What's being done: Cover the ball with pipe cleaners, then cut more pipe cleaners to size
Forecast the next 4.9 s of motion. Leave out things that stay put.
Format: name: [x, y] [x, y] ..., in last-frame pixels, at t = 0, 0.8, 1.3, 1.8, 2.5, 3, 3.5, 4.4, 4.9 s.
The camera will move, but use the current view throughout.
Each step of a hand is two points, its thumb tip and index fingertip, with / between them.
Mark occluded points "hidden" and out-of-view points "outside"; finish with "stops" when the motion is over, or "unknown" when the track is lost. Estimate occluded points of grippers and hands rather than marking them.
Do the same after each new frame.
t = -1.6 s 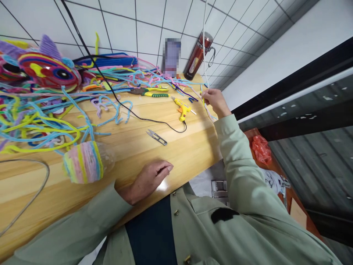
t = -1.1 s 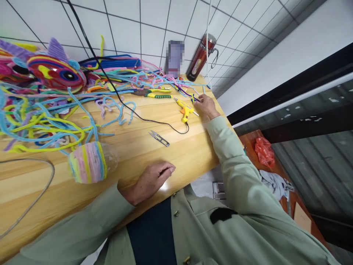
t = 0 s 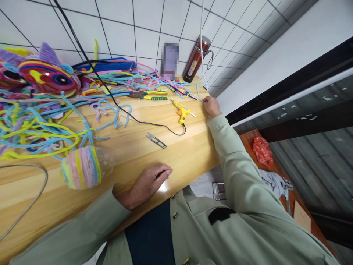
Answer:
yellow-green handled pliers: [149, 95] [149, 95] [149, 95] [149, 95] [149, 95] [155, 93] [183, 95] [182, 92] [180, 93]
light blue pipe cleaner: [199, 93] [184, 65] [180, 85] [176, 82] hidden hidden hidden hidden hidden
right hand: [205, 104]/[202, 102] [195, 65]/[190, 67] [181, 97]/[183, 87] [182, 88]/[181, 82] [158, 99]/[157, 91] [165, 97]/[167, 95] [190, 102]/[187, 96] [193, 93]/[187, 90] [175, 110]/[171, 110]

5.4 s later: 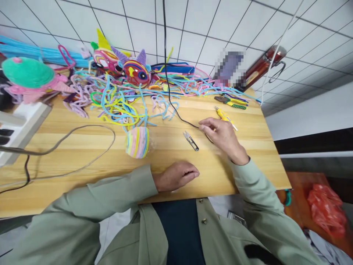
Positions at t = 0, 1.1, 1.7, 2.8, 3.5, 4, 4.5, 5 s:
light blue pipe cleaner: [176, 105] [192, 155] [180, 158] [185, 153] [184, 149] [184, 154] [181, 154] [187, 145]
left hand: [198, 174]/[197, 180] [194, 151]/[190, 152] [189, 143]/[190, 159] [196, 149]/[194, 158] [193, 143]/[191, 155] [193, 140]/[193, 158] [190, 140]/[190, 150] [189, 141]/[192, 150]
right hand: [200, 126]/[197, 126] [191, 155]/[195, 158] [191, 135]/[189, 139] [192, 125]/[189, 135] [187, 129]/[185, 143] [185, 131]/[180, 145] [192, 129]/[180, 135] [191, 129]/[182, 137]

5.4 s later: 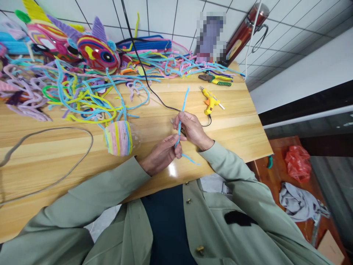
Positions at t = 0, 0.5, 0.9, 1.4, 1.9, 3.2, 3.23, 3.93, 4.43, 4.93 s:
light blue pipe cleaner: [179, 131] [179, 133] [175, 129] [177, 130] [177, 128] [179, 128] [178, 128] [179, 111] [180, 113] [187, 107]
left hand: [181, 134]/[184, 140] [182, 132]/[181, 145] [176, 128]/[179, 138] [177, 130]/[180, 139] [178, 130]/[180, 139] [185, 137]/[185, 144] [186, 138]/[185, 145] [180, 132]/[185, 141] [179, 133]/[186, 143] [180, 135]/[184, 139]
right hand: [180, 111]/[176, 126] [174, 115]/[177, 129] [177, 113]/[172, 125] [181, 111]/[177, 125] [177, 111]/[182, 127] [173, 117]/[179, 128] [174, 117]/[179, 128] [172, 120]/[176, 129] [174, 118]/[178, 130] [179, 111]/[184, 125]

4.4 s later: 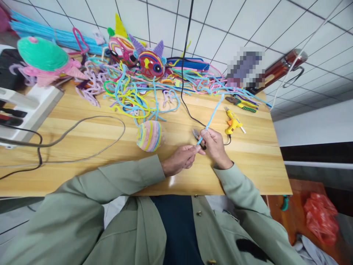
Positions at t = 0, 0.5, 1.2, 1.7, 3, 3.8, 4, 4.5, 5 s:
light blue pipe cleaner: [207, 127] [215, 123] [215, 122] [212, 127] [209, 133] [212, 129] [252, 99] [227, 88] hidden
light blue pipe cleaner: [179, 105] [179, 105] [179, 105] [179, 105] [179, 105] [179, 105] [179, 105] [179, 105] [172, 108]
left hand: [203, 145]/[204, 156] [202, 147]/[202, 151] [211, 156]/[204, 162] [208, 149]/[205, 152] [209, 147]/[202, 156] [209, 159]/[204, 155] [209, 158]/[206, 160] [207, 164]/[202, 173] [207, 167]/[202, 175]
right hand: [202, 130]/[200, 141] [209, 125]/[207, 139] [212, 123]/[208, 137] [209, 124]/[208, 138] [222, 119]/[206, 132] [218, 121]/[211, 125] [244, 104]/[237, 108] [227, 92]/[226, 86] [175, 105]/[173, 107]

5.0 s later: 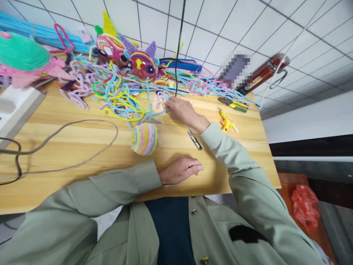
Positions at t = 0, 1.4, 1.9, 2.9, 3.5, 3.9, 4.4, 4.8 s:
light blue pipe cleaner: [166, 109] [192, 126] [175, 109] [179, 113] [179, 117] [185, 111] [187, 108] [182, 109]
left hand: [203, 167]/[199, 176] [192, 106]/[178, 116] [165, 70]/[153, 84] [181, 100]/[174, 106] [181, 106]/[174, 108] [185, 96]/[176, 103] [186, 97]/[180, 102] [172, 76]/[174, 98]
right hand: [169, 106]/[167, 108] [196, 138]/[187, 141] [182, 126]/[177, 142] [183, 124]/[175, 133] [179, 125]/[171, 127] [186, 116]/[178, 122] [191, 110]/[182, 120] [186, 116]/[177, 119]

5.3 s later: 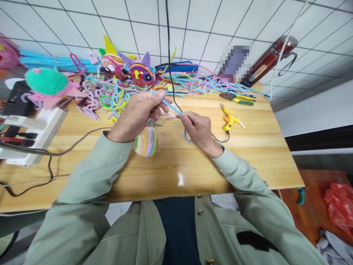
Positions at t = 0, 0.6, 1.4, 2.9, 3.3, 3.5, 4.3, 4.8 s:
light blue pipe cleaner: [175, 110] [173, 109] [164, 99] [189, 113] [196, 111] [194, 110] [198, 111] [198, 111]
left hand: [169, 87]/[169, 104] [172, 91]/[172, 109] [158, 81]/[158, 96] [186, 121]/[179, 132] [191, 120]/[177, 135] [186, 115]/[184, 130] [193, 126]/[185, 137] [198, 135]/[181, 139]
right hand: [180, 115]/[174, 120] [180, 114]/[173, 122] [182, 113]/[179, 120] [189, 108]/[190, 114] [187, 110]/[187, 117] [196, 102]/[188, 115] [199, 100]/[192, 113] [206, 95]/[196, 109]

